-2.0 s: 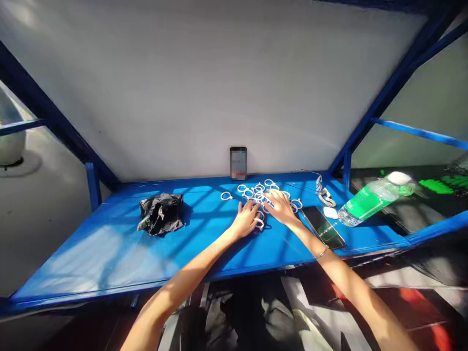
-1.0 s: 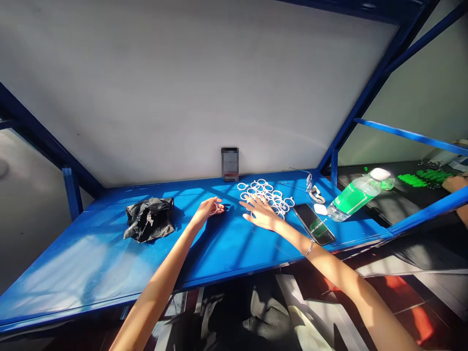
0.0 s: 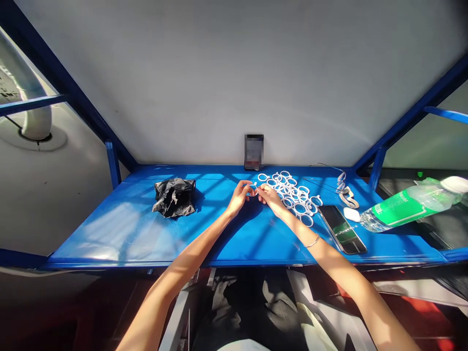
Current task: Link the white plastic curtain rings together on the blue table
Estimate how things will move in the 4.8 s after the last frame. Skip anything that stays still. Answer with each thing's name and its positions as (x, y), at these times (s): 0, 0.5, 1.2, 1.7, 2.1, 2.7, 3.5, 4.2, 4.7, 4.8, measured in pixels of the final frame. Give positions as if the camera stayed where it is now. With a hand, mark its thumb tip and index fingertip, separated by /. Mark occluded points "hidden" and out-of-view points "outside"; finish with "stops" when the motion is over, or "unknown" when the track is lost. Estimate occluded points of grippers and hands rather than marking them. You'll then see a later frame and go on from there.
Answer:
white plastic curtain ring: (252, 189) (256, 200) (261, 203) (234, 187) (230, 188) stops
white plastic curtain ring: (267, 188) (267, 188) (267, 188) (266, 189) (265, 189) (254, 197) (257, 199) stops
left hand: (252, 184)/(253, 185) (259, 195)/(257, 203) (259, 195)/(252, 205) (240, 186)/(238, 191) (233, 189)/(233, 191) (258, 198)/(255, 199) (258, 194)/(256, 202) (260, 193)/(260, 208) unknown
right hand: (257, 189)/(257, 191) (256, 198)/(258, 203) (262, 193)/(269, 204) (265, 193)/(258, 190) (270, 194)/(265, 193) (255, 198)/(253, 199) (260, 195)/(258, 195) (261, 197)/(264, 206) (263, 191)/(267, 203) (264, 189)/(268, 201)

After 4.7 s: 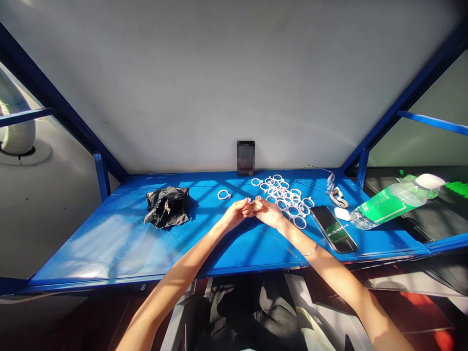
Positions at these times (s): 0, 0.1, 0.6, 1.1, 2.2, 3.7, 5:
white plastic curtain ring: (252, 204) (253, 204) (230, 195) (222, 192) (223, 193) hidden hidden
white plastic curtain ring: (256, 182) (256, 182) (256, 182) (253, 184) (252, 205) (234, 192) (223, 193)
white plastic curtain ring: hidden hidden hidden hidden (264, 187) (264, 187) (251, 204)
right hand: (256, 195)/(260, 207) (257, 194)/(261, 206) (252, 196)/(246, 192) (253, 187)/(247, 188) (252, 199)/(254, 205) (259, 194)/(253, 191) (252, 199)/(253, 205)

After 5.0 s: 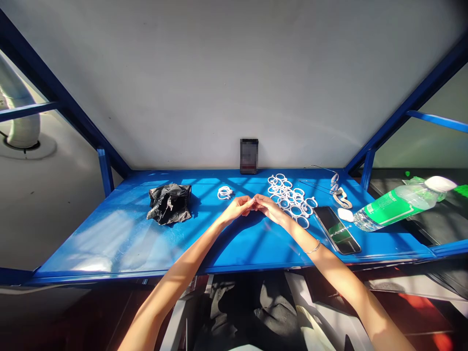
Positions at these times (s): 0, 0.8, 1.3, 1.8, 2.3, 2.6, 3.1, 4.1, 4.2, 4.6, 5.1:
white plastic curtain ring: (254, 203) (254, 202) (249, 199) (225, 191) (224, 190) hidden hidden hidden hidden hidden hidden
white plastic curtain ring: hidden hidden hidden (277, 190) (254, 194) (251, 199) (253, 204) (253, 204) (253, 204) (249, 199) (224, 184)
left hand: (257, 199)/(252, 208) (254, 197)/(245, 206) (252, 195)/(247, 205) (226, 189)/(227, 194) (245, 193)/(246, 194) (250, 195)/(250, 200) (256, 201)/(253, 208) (253, 199)/(247, 207) (252, 198)/(246, 207) (252, 196)/(248, 204) (228, 188)/(227, 190)
right hand: (255, 198)/(255, 204) (256, 199)/(260, 203) (259, 195)/(255, 198) (275, 191)/(272, 191) (258, 199)/(255, 200) (252, 207)/(251, 206) (255, 200)/(257, 208) (261, 199)/(264, 205) (262, 197)/(265, 205) (259, 196)/(253, 197) (263, 196)/(256, 195)

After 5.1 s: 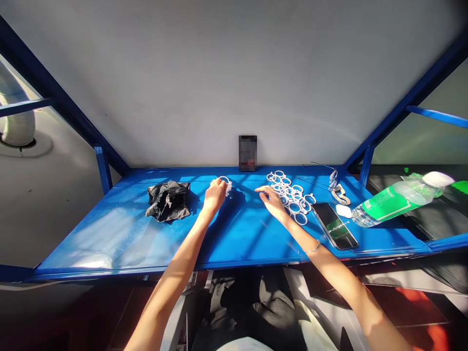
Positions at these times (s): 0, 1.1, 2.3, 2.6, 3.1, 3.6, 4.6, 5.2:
white plastic curtain ring: (271, 176) (271, 180) (252, 200) (250, 199) (223, 180) (227, 185) hidden hidden
white plastic curtain ring: hidden hidden (270, 180) (270, 180) (270, 180) (262, 187) (251, 203) (251, 200)
left hand: (226, 185)/(226, 188) (240, 191)/(243, 188) (253, 198)/(248, 205) (251, 195)/(244, 203) (227, 185)/(228, 188) (230, 187)/(229, 185) (256, 201)/(250, 204) (253, 197)/(248, 204)
right hand: (262, 193)/(255, 192) (268, 180)/(267, 182) (254, 194)/(257, 199) (255, 189)/(257, 199) (266, 189)/(265, 181) (260, 190)/(260, 193) (251, 196)/(253, 205) (254, 196)/(258, 203)

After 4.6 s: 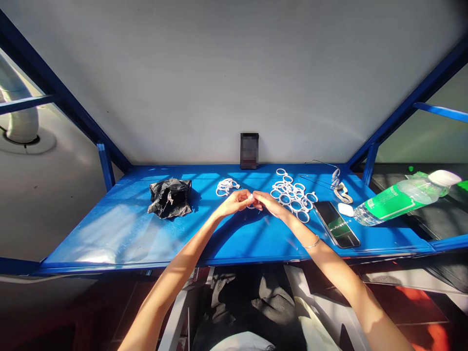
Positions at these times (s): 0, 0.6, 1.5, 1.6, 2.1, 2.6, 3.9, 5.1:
white plastic curtain ring: (252, 201) (252, 198) (233, 179) (229, 177) (227, 182) hidden hidden hidden
white plastic curtain ring: (281, 173) (281, 173) (281, 173) (281, 173) (277, 177) (250, 187) (252, 200) (229, 182)
left hand: (256, 198)/(251, 201) (254, 194)/(249, 201) (238, 184)/(239, 188) (232, 183)/(234, 186) (229, 184)/(230, 187) (242, 185)/(243, 186) (254, 194)/(245, 203) (232, 185)/(233, 187)
right hand: (252, 194)/(254, 203) (255, 194)/(259, 201) (267, 183)/(265, 177) (273, 180)/(272, 173) (276, 179)/(273, 181) (257, 189)/(253, 192) (254, 195)/(261, 202) (277, 187)/(276, 188)

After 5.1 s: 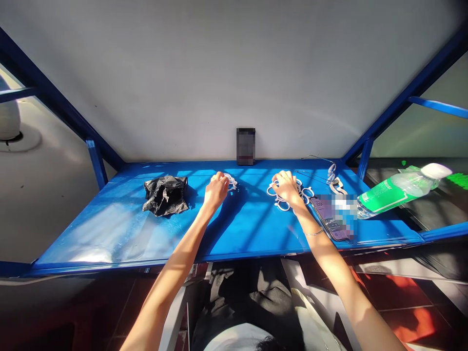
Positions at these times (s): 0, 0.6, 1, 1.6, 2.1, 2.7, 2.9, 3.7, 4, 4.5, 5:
white plastic curtain ring: (276, 180) (274, 177) (250, 190) (251, 195) (251, 195) (245, 189) (232, 179) hidden hidden hidden hidden
white plastic curtain ring: hidden hidden hidden (270, 189) (270, 189) (270, 189) (270, 189) (258, 190) (247, 195) stops
left hand: (229, 181)/(230, 184) (230, 183)/(230, 182) (251, 190)/(251, 189) (252, 191)/(246, 200) (252, 195)/(248, 200) (247, 185)/(243, 195) (237, 179)/(235, 186) (241, 184)/(240, 183) (251, 190)/(249, 194) (252, 190)/(249, 197) (251, 192)/(251, 198)
right hand: (274, 183)/(273, 184) (271, 177)/(271, 181) (253, 188)/(252, 189) (252, 190)/(254, 195) (255, 191)/(256, 197) (256, 185)/(251, 187) (263, 181)/(260, 180) (261, 185)/(261, 188) (251, 192)/(251, 194) (251, 191)/(253, 198) (252, 193)/(258, 198)

